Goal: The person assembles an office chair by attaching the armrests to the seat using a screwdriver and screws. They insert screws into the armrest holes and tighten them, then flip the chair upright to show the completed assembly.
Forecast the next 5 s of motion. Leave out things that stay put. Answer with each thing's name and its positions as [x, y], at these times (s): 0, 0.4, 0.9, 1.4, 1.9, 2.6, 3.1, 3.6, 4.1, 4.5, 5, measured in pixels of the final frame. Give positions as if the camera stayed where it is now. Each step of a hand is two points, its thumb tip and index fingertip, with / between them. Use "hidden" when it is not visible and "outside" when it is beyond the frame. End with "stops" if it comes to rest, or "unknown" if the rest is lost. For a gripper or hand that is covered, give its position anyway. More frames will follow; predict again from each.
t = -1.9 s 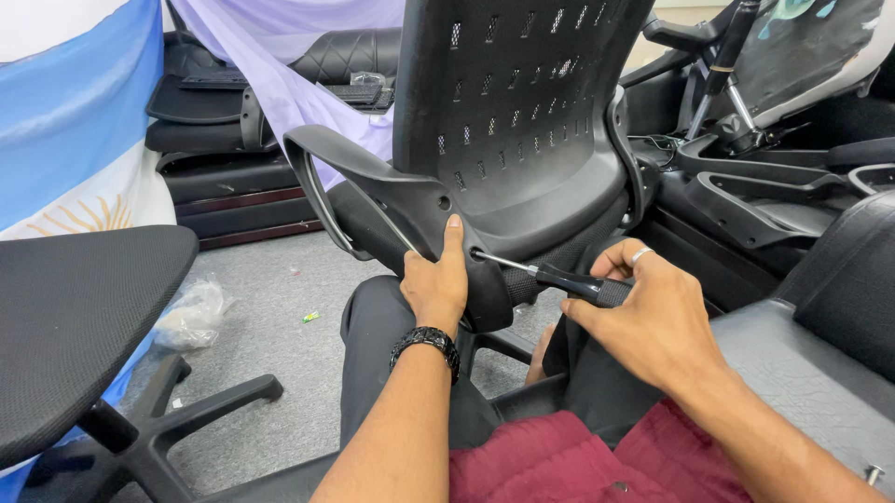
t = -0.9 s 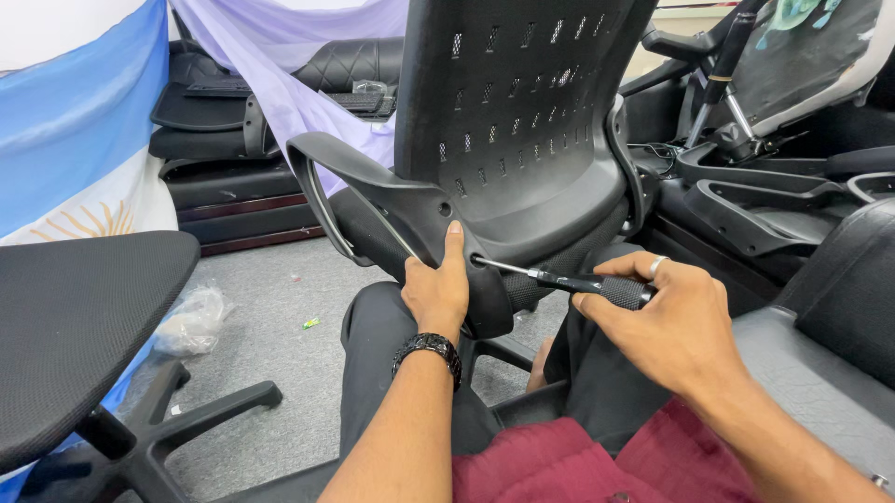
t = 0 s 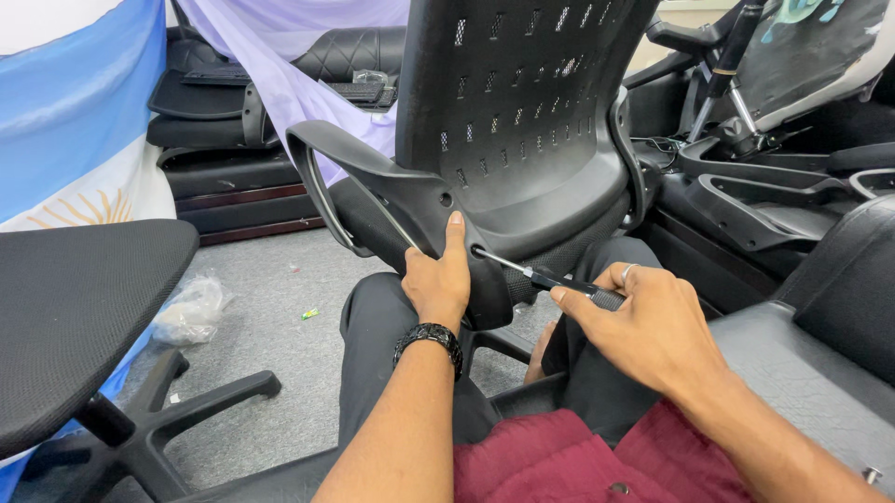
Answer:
right hand: [559, 293]/[602, 311] [562, 276]/[602, 283] [573, 303]/[607, 265] [568, 281]/[595, 296] [560, 290]/[598, 297] [545, 298]/[591, 282] [549, 291]/[586, 286] [555, 271]/[585, 293] [549, 293]/[584, 275] [549, 288]/[581, 284] [560, 292]/[582, 266]

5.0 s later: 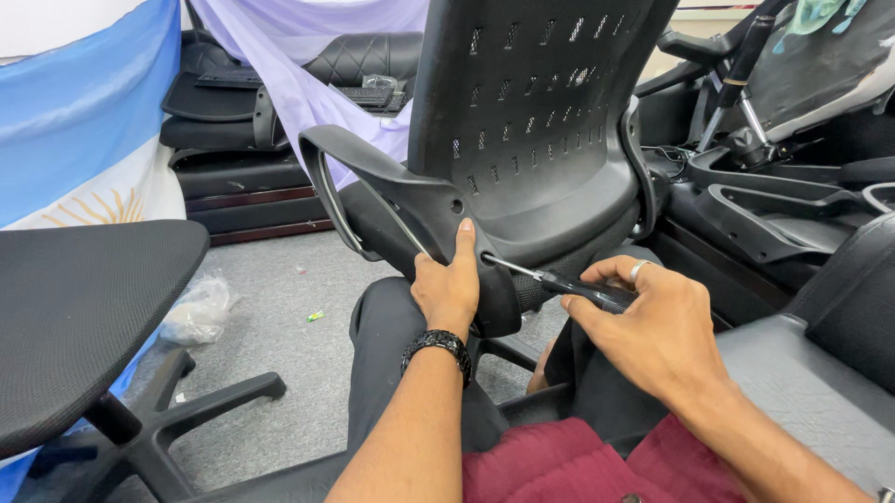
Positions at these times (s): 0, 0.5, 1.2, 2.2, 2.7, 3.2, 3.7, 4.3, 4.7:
black-handled screwdriver: [557, 282] [552, 287] [550, 287] [548, 292] [550, 292] [546, 294] [544, 289] [545, 290] [538, 287]
left hand: [468, 224]/[429, 258] [466, 224]/[426, 259] [464, 226]/[427, 262] [510, 267]/[446, 263] [506, 265]/[433, 261] [508, 264]/[448, 265] stops
right hand: [568, 300]/[591, 275] [570, 301]/[586, 274] [560, 299]/[589, 283] [565, 308]/[576, 308] [572, 319]/[574, 281] [571, 291]/[568, 303] [555, 307]/[566, 281] [554, 298]/[574, 301] [555, 293]/[564, 300]

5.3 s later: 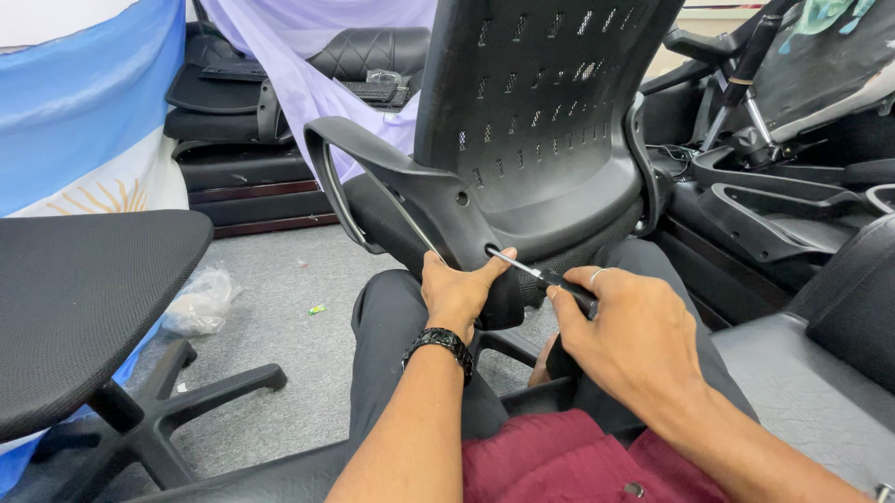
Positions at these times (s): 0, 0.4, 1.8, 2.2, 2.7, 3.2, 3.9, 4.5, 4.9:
right hand: [557, 295]/[572, 280] [559, 286]/[562, 307] [554, 292]/[569, 272] [556, 282]/[559, 299] [550, 303]/[558, 291] [552, 293]/[559, 295] [545, 300]/[563, 278] [559, 273]/[566, 293] [543, 291]/[562, 271]

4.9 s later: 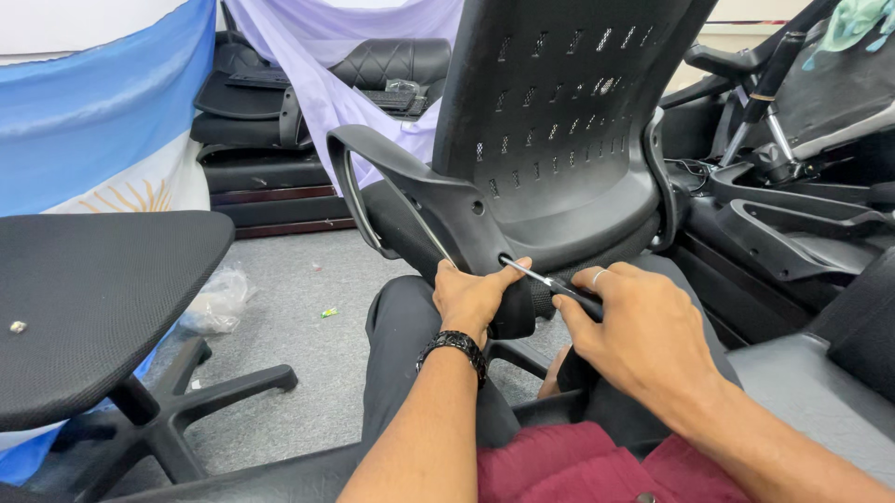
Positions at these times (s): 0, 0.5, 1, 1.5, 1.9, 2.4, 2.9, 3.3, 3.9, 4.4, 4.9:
black-handled screwdriver: [558, 286] [566, 294] [563, 290] [565, 293] [567, 297] [563, 303] [593, 295] [634, 260] [626, 266] [687, 253] [656, 275]
black office chair with perforated backrest: [540, 180] [542, 182] [539, 183] [542, 182] [547, 181] [542, 185] [544, 181] [534, 178] [495, 173] [481, 175] [486, 178]
left hand: [528, 266]/[460, 268] [532, 269]/[457, 269] [529, 268]/[457, 270] [533, 269]/[454, 268] [537, 271]/[469, 268] [534, 274]/[469, 274] [541, 273]/[435, 248] [491, 272]/[398, 243] [440, 253]/[438, 242] [571, 286]/[555, 284] [625, 258]/[582, 281]
right hand: [561, 302]/[581, 282] [574, 286]/[591, 317] [569, 306]/[579, 281] [572, 291]/[590, 324] [568, 308]/[590, 295] [569, 300]/[579, 336] [602, 297]/[626, 337] [635, 263]/[639, 303] [628, 268]/[628, 298] [668, 254]/[663, 276] [649, 276]/[628, 289]

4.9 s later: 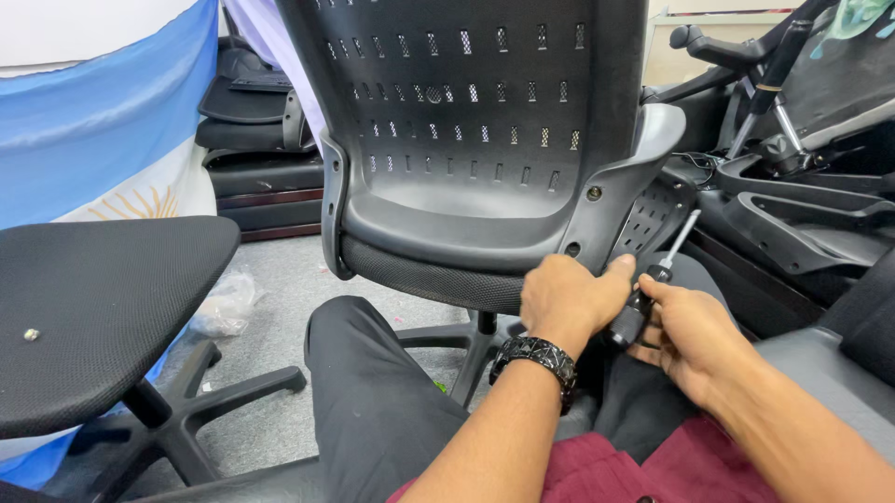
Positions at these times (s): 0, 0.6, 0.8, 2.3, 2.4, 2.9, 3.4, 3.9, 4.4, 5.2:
black-handled screwdriver: [656, 275] [846, 343] outside [634, 194] [603, 206] [557, 233] [546, 242] [544, 247] [511, 250] [507, 254]
small metal screw: hidden outside outside [640, 241] [611, 240] [560, 270] [556, 276] [546, 275] stops
left hand: [621, 259]/[580, 283] [838, 399]/[794, 387] outside/[854, 415] [646, 239]/[628, 235] [621, 246]/[603, 251] [569, 268]/[556, 268] [559, 272]/[549, 284] [552, 277]/[541, 273] [547, 275]/[516, 281] [550, 276]/[526, 283]
right hand: [650, 277]/[629, 290] [854, 423]/[870, 448] outside [667, 237]/[655, 239] [642, 236]/[631, 242] [584, 255]/[576, 263] [571, 232]/[587, 251] [562, 237]/[570, 262] [556, 237]/[560, 260] [558, 239]/[563, 258]

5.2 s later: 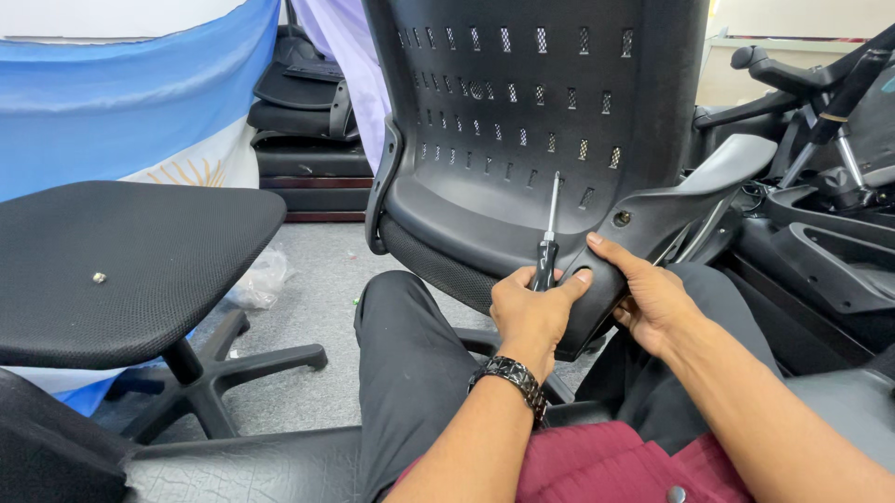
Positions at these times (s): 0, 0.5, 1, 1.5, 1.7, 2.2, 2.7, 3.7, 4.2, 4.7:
black-handled screwdriver: [547, 251] [549, 245] [586, 242] [585, 245] [581, 246] [602, 250] [573, 237] [537, 328] [532, 318] [534, 308]
left hand: [588, 276]/[562, 281] [590, 278]/[563, 274] [583, 275]/[572, 257] [583, 274]/[571, 260] [582, 274]/[570, 260] [583, 272]/[586, 251] [589, 271]/[562, 271] [540, 338]/[527, 345] [534, 336]/[505, 326] [521, 315]/[520, 329]

